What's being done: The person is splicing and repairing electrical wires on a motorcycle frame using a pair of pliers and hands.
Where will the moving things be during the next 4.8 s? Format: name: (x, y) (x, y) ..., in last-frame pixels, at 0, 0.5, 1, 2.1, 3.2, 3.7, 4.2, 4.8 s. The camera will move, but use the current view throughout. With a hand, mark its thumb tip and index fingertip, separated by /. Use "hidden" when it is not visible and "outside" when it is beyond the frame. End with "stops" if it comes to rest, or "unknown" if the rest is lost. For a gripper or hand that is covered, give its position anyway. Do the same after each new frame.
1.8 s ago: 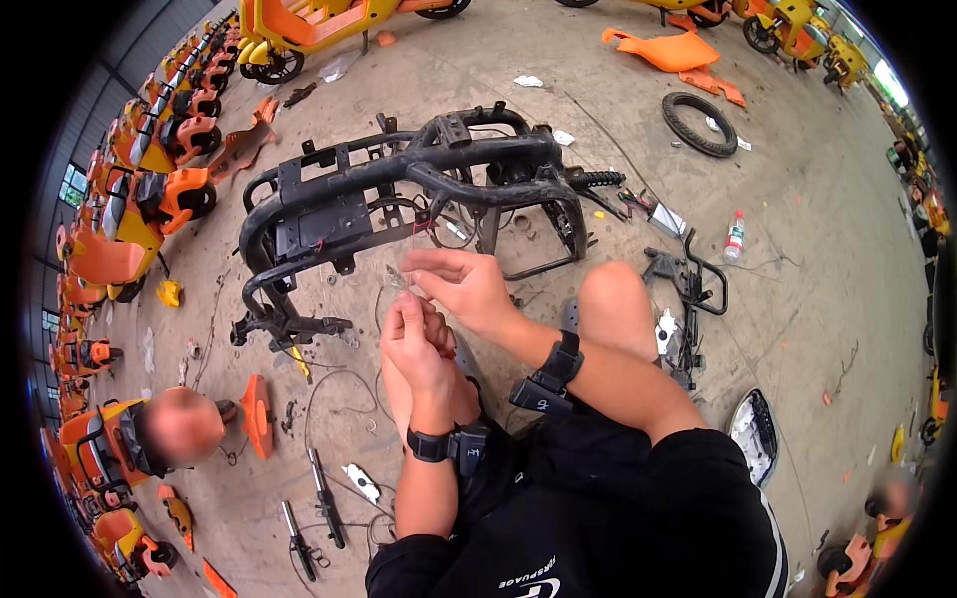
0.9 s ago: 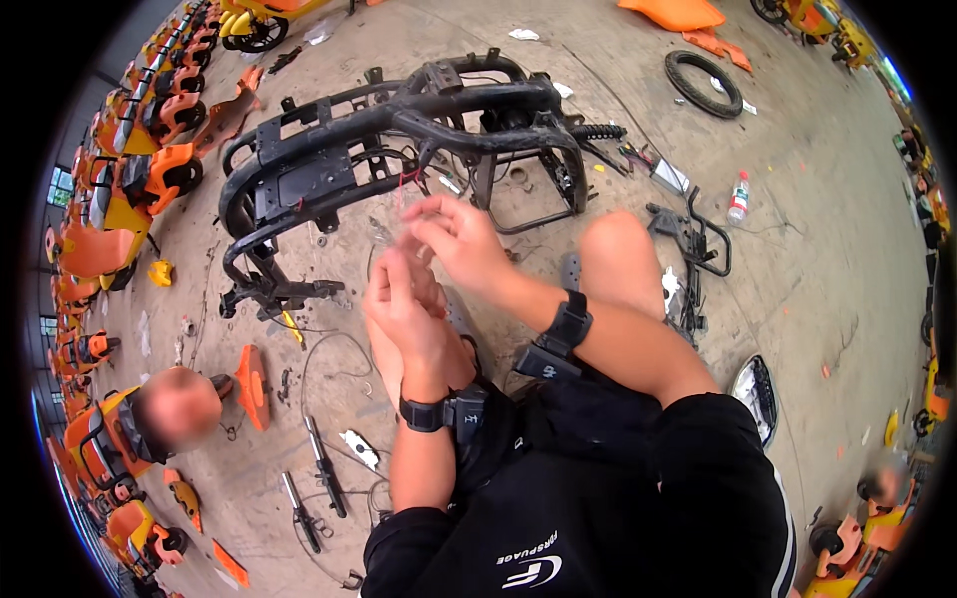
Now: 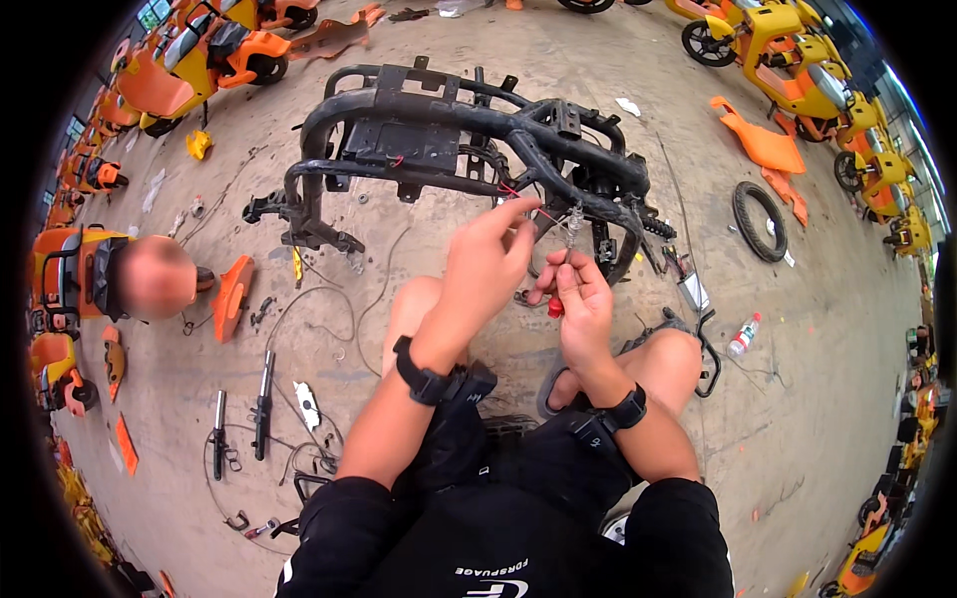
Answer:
red-handled screwdriver with metal rings on its shaft: (568, 251) (559, 258) (552, 262) (556, 264) (535, 272) (494, 257) (516, 269) (524, 267)
left hand: (528, 226)/(533, 207) (541, 226)/(543, 213) (516, 208)/(524, 197) (527, 226)/(530, 212) (516, 237)/(517, 224) (478, 240)/(492, 216) (500, 241)/(514, 219) (505, 237)/(515, 228)
right hand: (563, 267)/(548, 260) (555, 272)/(540, 265) (548, 276)/(535, 264) (552, 279)/(538, 271) (534, 286)/(521, 280) (519, 280)/(511, 270) (523, 282)/(511, 272) (527, 283)/(516, 276)

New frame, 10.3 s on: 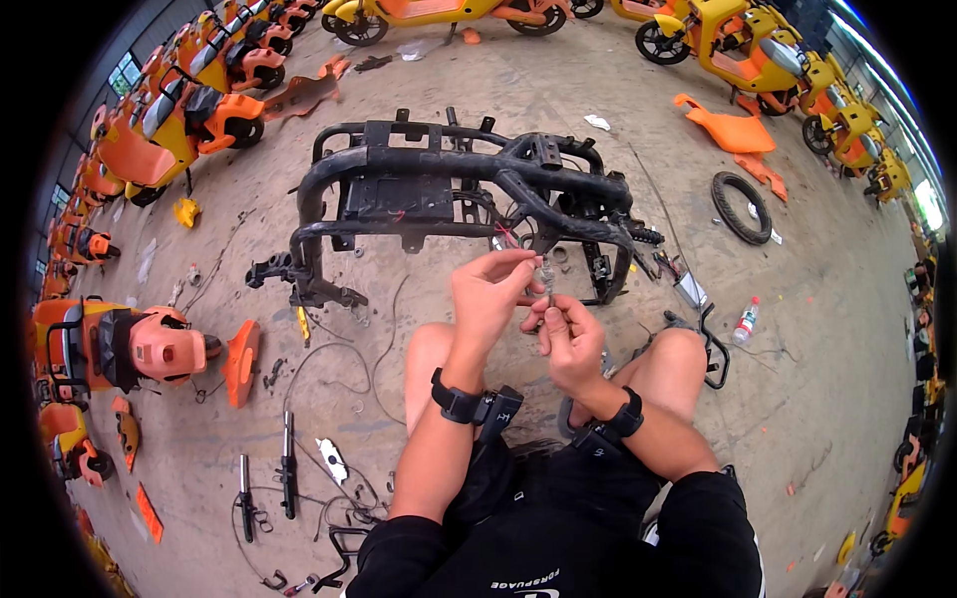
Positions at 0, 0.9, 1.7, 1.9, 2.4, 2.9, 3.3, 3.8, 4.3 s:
red-handled screwdriver with metal rings on its shaft: (549, 293) (549, 294) (546, 294) (541, 295) (523, 300) (514, 292) stops
left hand: (526, 264)/(531, 253) (526, 259)/(528, 248) (520, 262)/(526, 250) (521, 265)/(523, 253) (497, 273)/(504, 258) (497, 264)/(498, 249) stops
right hand: (550, 309)/(536, 306) (551, 307)/(535, 305) (547, 310)/(533, 305) (544, 312)/(530, 306) (533, 314)/(522, 309) stops

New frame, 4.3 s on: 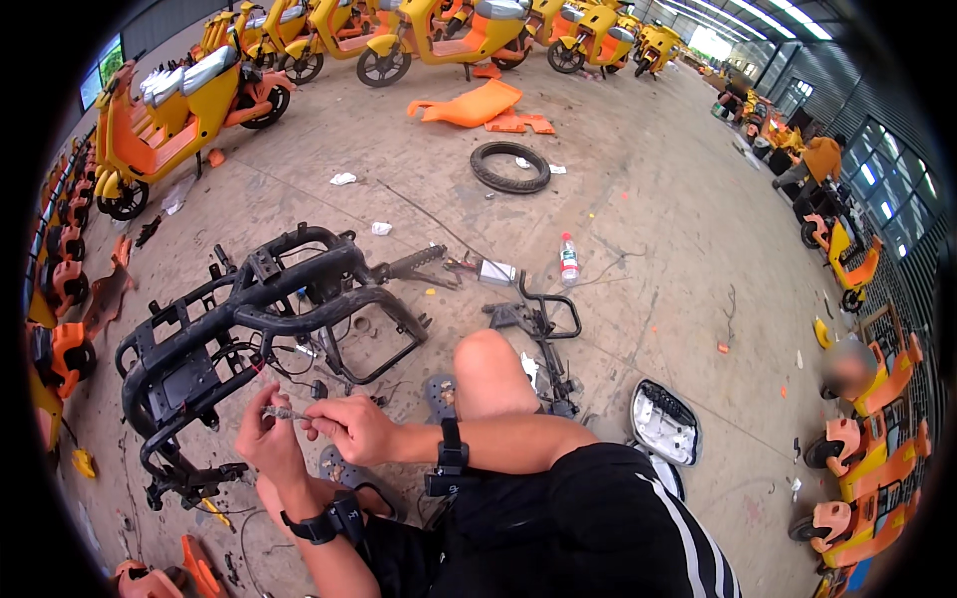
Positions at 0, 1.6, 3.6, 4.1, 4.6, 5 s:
red-handled screwdriver with metal rings on its shaft: (298, 416) (307, 371) (336, 395) (314, 394) (326, 383) (318, 370)
left hand: (274, 396)/(271, 387) (336, 414)/(331, 395) (350, 394)/(343, 407) (351, 396)/(347, 404) (346, 390)/(341, 410) (338, 393)/(347, 399)
right hand: (318, 422)/(308, 416) (312, 377)/(307, 369) unknown

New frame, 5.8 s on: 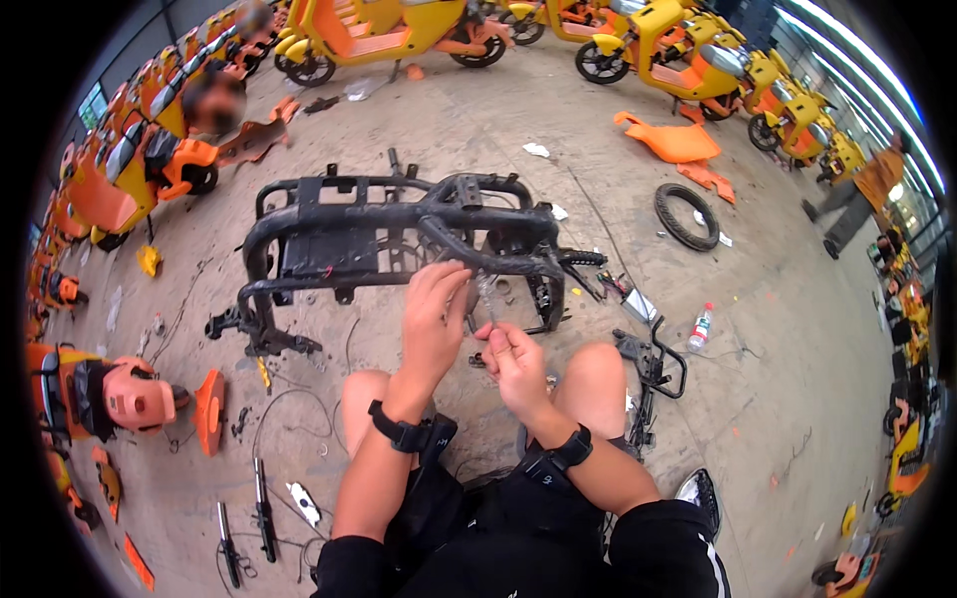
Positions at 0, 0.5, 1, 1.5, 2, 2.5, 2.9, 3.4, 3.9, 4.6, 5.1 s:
red-handled screwdriver with metal rings on its shaft: (492, 321) (478, 329) (484, 330) (479, 328) (470, 323) (473, 332) (497, 314) (500, 313) (489, 322) (498, 310) (490, 306)
left hand: (461, 287)/(462, 273) (455, 292)/(450, 278) (448, 284)/(442, 274) (453, 297)/(447, 280) (441, 295)/(435, 277) (456, 308)/(460, 290) (469, 300)/(469, 288) (470, 295)/(471, 285) (475, 315)/(474, 306) (501, 319)/(492, 311) (490, 316)/(497, 317)
right hand: (495, 331)/(478, 338) (488, 339)/(472, 344) (492, 338)/(475, 345) (488, 342)/(472, 347) (476, 338)/(461, 343) (487, 342)/(475, 344) (511, 328)/(498, 335) (513, 331)/(500, 337) (491, 335)/(481, 329) (492, 333)/(483, 314) (489, 337)/(468, 343)

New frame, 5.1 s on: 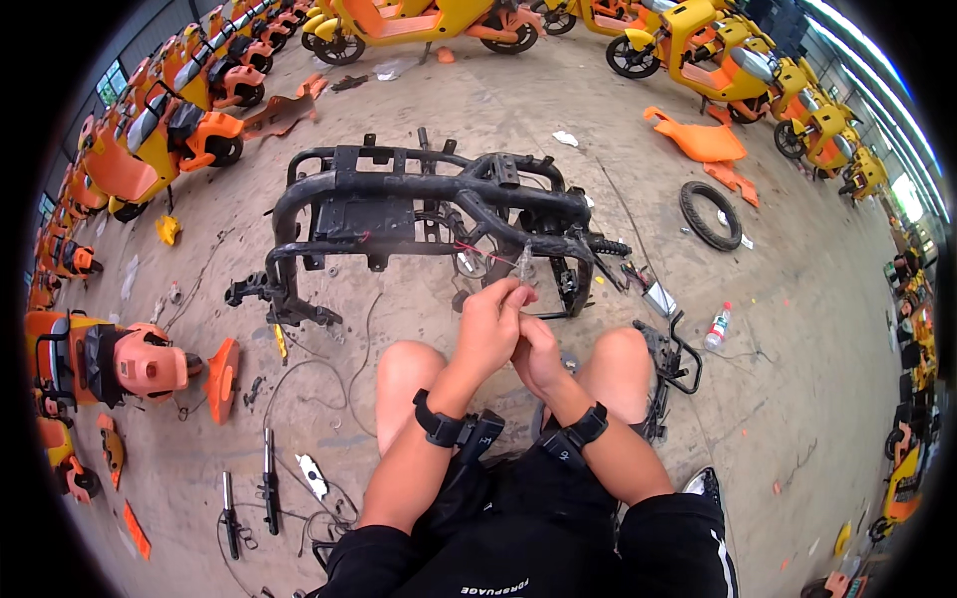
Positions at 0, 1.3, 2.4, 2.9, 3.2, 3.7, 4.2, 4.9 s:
red-handled screwdriver with metal rings on its shaft: (522, 284) (510, 301) (500, 299) stops
left hand: (523, 293)/(528, 295) (492, 271)/(495, 258) (481, 269)/(484, 257) stops

